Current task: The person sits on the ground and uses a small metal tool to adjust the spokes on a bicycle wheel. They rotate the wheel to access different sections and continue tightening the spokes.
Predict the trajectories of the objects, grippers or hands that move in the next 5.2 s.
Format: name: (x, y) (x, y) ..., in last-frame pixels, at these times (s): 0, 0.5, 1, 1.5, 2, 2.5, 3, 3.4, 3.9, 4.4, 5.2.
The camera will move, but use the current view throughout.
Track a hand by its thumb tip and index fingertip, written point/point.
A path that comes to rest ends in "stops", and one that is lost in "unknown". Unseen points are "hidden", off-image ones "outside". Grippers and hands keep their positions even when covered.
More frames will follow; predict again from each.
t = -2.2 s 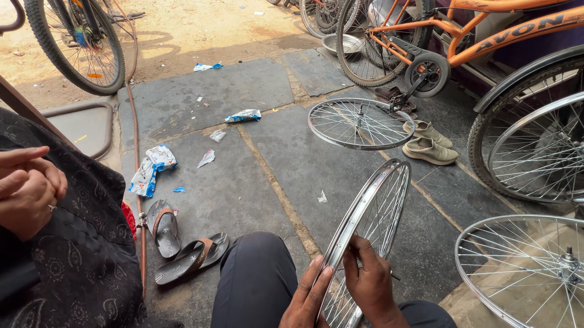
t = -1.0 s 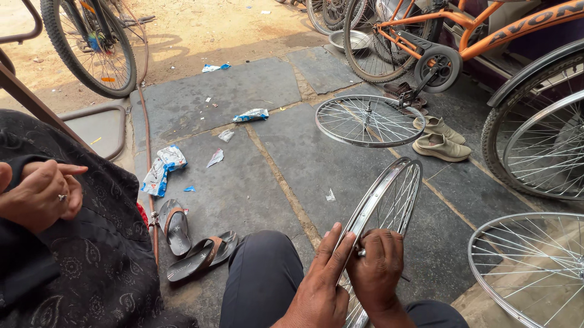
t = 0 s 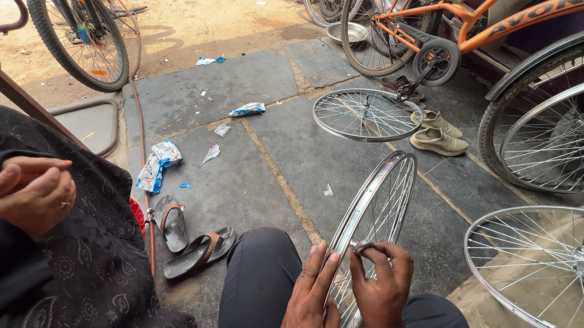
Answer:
small metal spoke wrench: (361, 247) (361, 246) (361, 244) (364, 247) (354, 259) hidden hidden hidden (358, 266) (358, 264) (357, 260)
left hand: (321, 300)/(335, 256) (332, 288)/(349, 239) (330, 280)/(350, 230) (331, 283)/(346, 238) (326, 300)/(339, 261) (334, 285)/(354, 229) (331, 285)/(350, 235) (332, 288)/(344, 239) (323, 305)/(343, 264) (332, 287)/(350, 233) (340, 286)/(334, 227)
right hand: (352, 254)/(363, 253) (356, 234)/(342, 226) (349, 227)/(362, 238) (350, 238)/(359, 231) (356, 261)/(361, 255) (368, 234)/(353, 228) (350, 249)/(355, 237) (353, 246)/(359, 238) (349, 268)/(351, 255) (354, 251)/(341, 224) (348, 257)/(348, 247)

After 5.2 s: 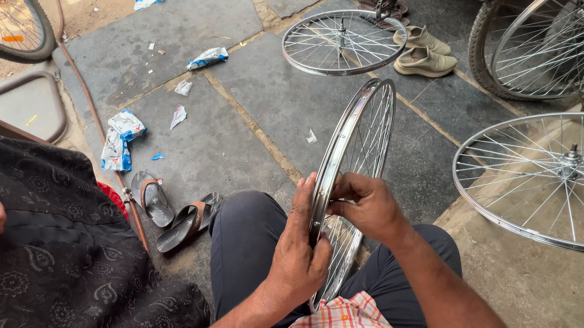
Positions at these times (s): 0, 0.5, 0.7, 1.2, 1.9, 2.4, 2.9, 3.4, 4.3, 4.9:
chrome spoked bicycle wheel: (352, 191) (356, 187) (353, 192) (354, 189) (355, 188) (355, 185) (353, 187) (355, 179) (356, 176) (360, 167)
small metal spoke wrench: (336, 205) (339, 205) (335, 203) (339, 200) (343, 189) (345, 182) (339, 187) (337, 181) (341, 185) hidden
left hand: (319, 235)/(305, 176) (316, 242)/(311, 185) (314, 243)/(323, 190) (315, 256)/(314, 215) (316, 231)/(325, 180) (317, 226)/(324, 174) (317, 229)/(325, 175) (315, 228)/(326, 177) (317, 227)/(324, 179) (332, 224)/(330, 202)
right hand: (326, 204)/(325, 194) (320, 214)/(313, 191) (329, 214)/(320, 199) (328, 198)/(332, 179) (336, 178)/(323, 179) (329, 181)/(336, 171) (337, 195)/(333, 182) (326, 191)/(336, 189) (332, 179)/(343, 176) (343, 199)/(345, 189)

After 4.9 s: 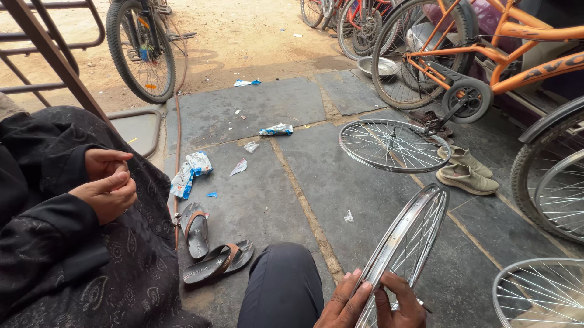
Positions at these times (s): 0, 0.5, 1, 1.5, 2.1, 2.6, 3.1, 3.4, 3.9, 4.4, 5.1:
chrome spoked bicycle wheel: (401, 260) (395, 274) (396, 270) (403, 269) (398, 276) (391, 270) (394, 267) (388, 270) (400, 267) (396, 266) (393, 270)
small metal spoke wrench: hidden hidden (383, 272) (381, 280) (388, 272) (376, 271) (381, 277) (402, 247) hidden hidden hidden
left hand: (364, 308)/(367, 284) (347, 303)/(371, 253) (347, 303)/(368, 254) (353, 318)/(367, 270) (353, 308)/(374, 255) (351, 315)/(362, 263) (342, 317)/(363, 269) (353, 294)/(370, 239) (359, 298)/(381, 244) (355, 296)/(375, 243) (336, 320)/(358, 279)
right hand: (378, 287)/(382, 276) (372, 271)/(372, 252) (366, 261)/(378, 260) (380, 283)/(386, 273) (373, 265)/(384, 263) (375, 279)/(371, 256) (368, 266)/(374, 266) (390, 257)/(404, 254) (384, 256)/(372, 250) (369, 264)/(377, 259) (373, 275)/(366, 264)

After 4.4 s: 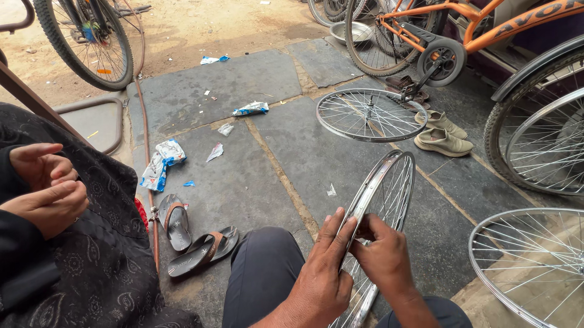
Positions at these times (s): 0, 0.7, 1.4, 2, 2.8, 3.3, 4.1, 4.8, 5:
small metal spoke wrench: hidden hidden (357, 261) (357, 243) (358, 242) (361, 234) (363, 239) (365, 243) (356, 247)
left hand: (336, 274)/(351, 219) (321, 298)/(338, 256) (325, 302)/(341, 256) (335, 277)/(351, 225) (335, 277)/(353, 226) (336, 276)/(352, 225) (334, 279)/(355, 228) (332, 280)/(351, 232) (325, 290)/(339, 251)
right hand: (349, 239)/(357, 233) (353, 250)/(346, 239) (352, 267)/(356, 252) (361, 239)/(355, 222) (360, 244)/(355, 234) (349, 241)/(359, 240) (349, 231)/(353, 217) (350, 234)/(363, 232) (358, 242)/(359, 230)

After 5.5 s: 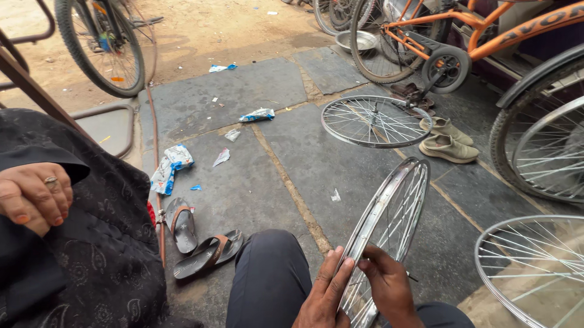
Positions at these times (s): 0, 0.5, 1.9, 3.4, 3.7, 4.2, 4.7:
chrome spoked bicycle wheel: (383, 248) (383, 260) (383, 256) (381, 259) (379, 255) (373, 252) (367, 255)
small metal spoke wrench: (366, 257) (370, 256) (370, 255) (357, 269) hidden hidden hidden
left hand: (332, 305)/(352, 262) (337, 295)/(355, 240) (343, 292)/(361, 238) (103, 229)/(101, 231) (60, 226)/(55, 232) (54, 238)/(58, 243) (75, 208)/(90, 190)
right hand: (360, 260)/(354, 249) (356, 248)/(364, 238) (358, 259)/(367, 241) (358, 274)/(355, 261) (362, 250)/(353, 239) (360, 254)/(352, 247) (357, 252)/(350, 236)

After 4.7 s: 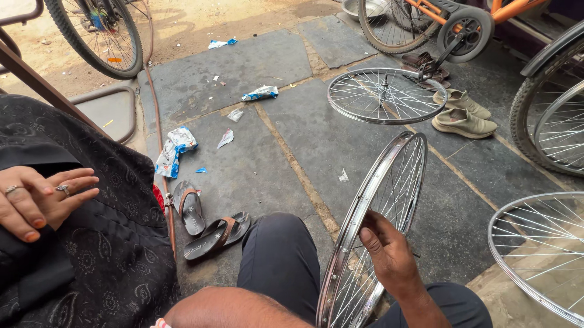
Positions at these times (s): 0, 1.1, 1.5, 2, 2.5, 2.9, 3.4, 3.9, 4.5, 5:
chrome spoked bicycle wheel: (374, 232) (385, 230) (383, 231) (384, 227) (384, 226) (379, 232) (386, 231) (386, 224) (383, 230) (389, 233)
left hand: (75, 189)/(88, 170) (362, 267)/(353, 225) (348, 267)/(352, 223) (343, 266)/(351, 221) (344, 268)/(353, 224) (341, 296)/(344, 252) (339, 291)/(354, 249) (345, 269)/(361, 218) (338, 290)/(350, 248) (344, 283)/(363, 234)
right hand: (364, 230)/(357, 213) (353, 228)/(363, 225) (358, 240)/(353, 231) (361, 234)/(363, 224) (351, 236)/(357, 220) (357, 237)/(360, 229) (365, 249)/(356, 242) (362, 223)/(373, 221) (373, 229)/(380, 222) (370, 225)/(361, 220)

